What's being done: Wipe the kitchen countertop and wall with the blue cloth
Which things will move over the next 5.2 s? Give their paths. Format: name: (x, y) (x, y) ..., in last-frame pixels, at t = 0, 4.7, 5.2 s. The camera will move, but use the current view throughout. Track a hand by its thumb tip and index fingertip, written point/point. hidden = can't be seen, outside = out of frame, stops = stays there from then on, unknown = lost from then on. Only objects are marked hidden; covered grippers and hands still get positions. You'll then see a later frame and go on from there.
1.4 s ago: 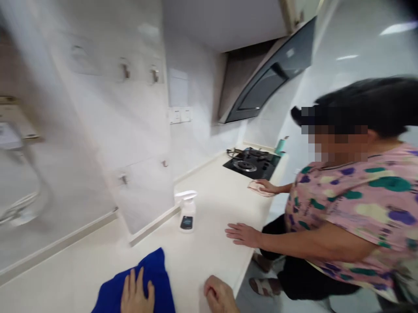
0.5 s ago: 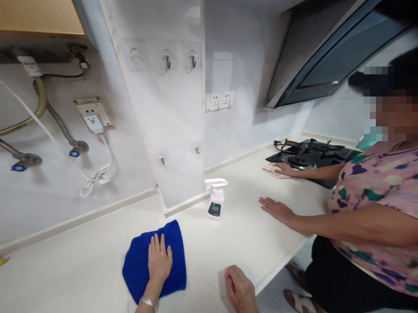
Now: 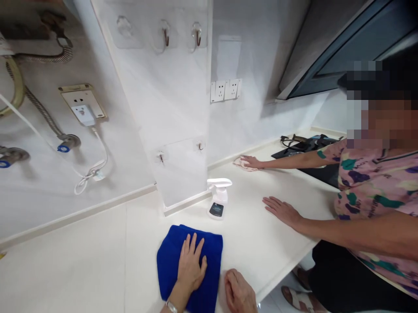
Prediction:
blue cleaning cloth: (189, 268) (164, 253) (134, 265)
left hand: (200, 257)/(203, 239) (183, 261)/(186, 247) unknown

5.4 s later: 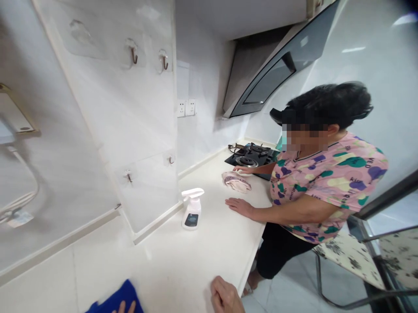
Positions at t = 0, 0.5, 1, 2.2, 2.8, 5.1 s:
blue cleaning cloth: outside outside outside outside outside (107, 278)
right hand: (219, 294)/(215, 298) (217, 298)/(215, 304) (217, 299)/(215, 305) (219, 307)/(218, 308) (218, 302)/(217, 306) (215, 299)/(214, 306)

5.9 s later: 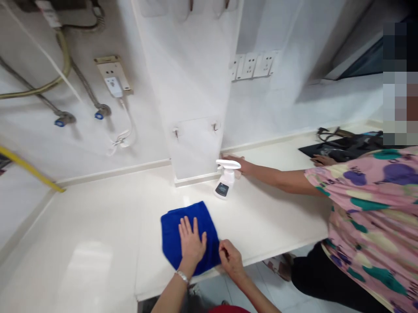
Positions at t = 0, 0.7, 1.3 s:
blue cleaning cloth: (191, 238) (143, 280) outside
left hand: (204, 234)/(196, 219) (153, 276)/(146, 259) (121, 291)/(101, 289)
right hand: (225, 249)/(222, 253) (237, 249)/(236, 250) (236, 248)/(234, 250)

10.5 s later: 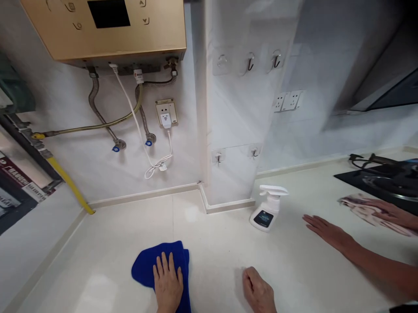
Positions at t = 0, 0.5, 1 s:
blue cleaning cloth: (165, 271) (190, 248) (191, 220)
left hand: (175, 268)/(170, 254) (198, 243)/(195, 230) (199, 214)/(198, 206)

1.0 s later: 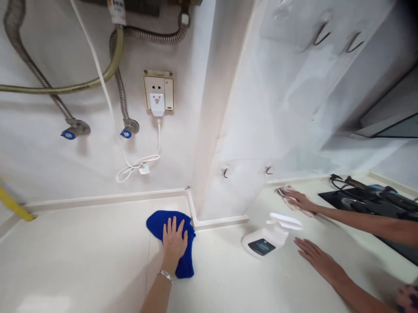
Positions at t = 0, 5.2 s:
blue cleaning cloth: (174, 238) (203, 276)
left hand: (184, 231)/(184, 220) (208, 287)/(217, 269)
right hand: (293, 276)/(285, 267) outside

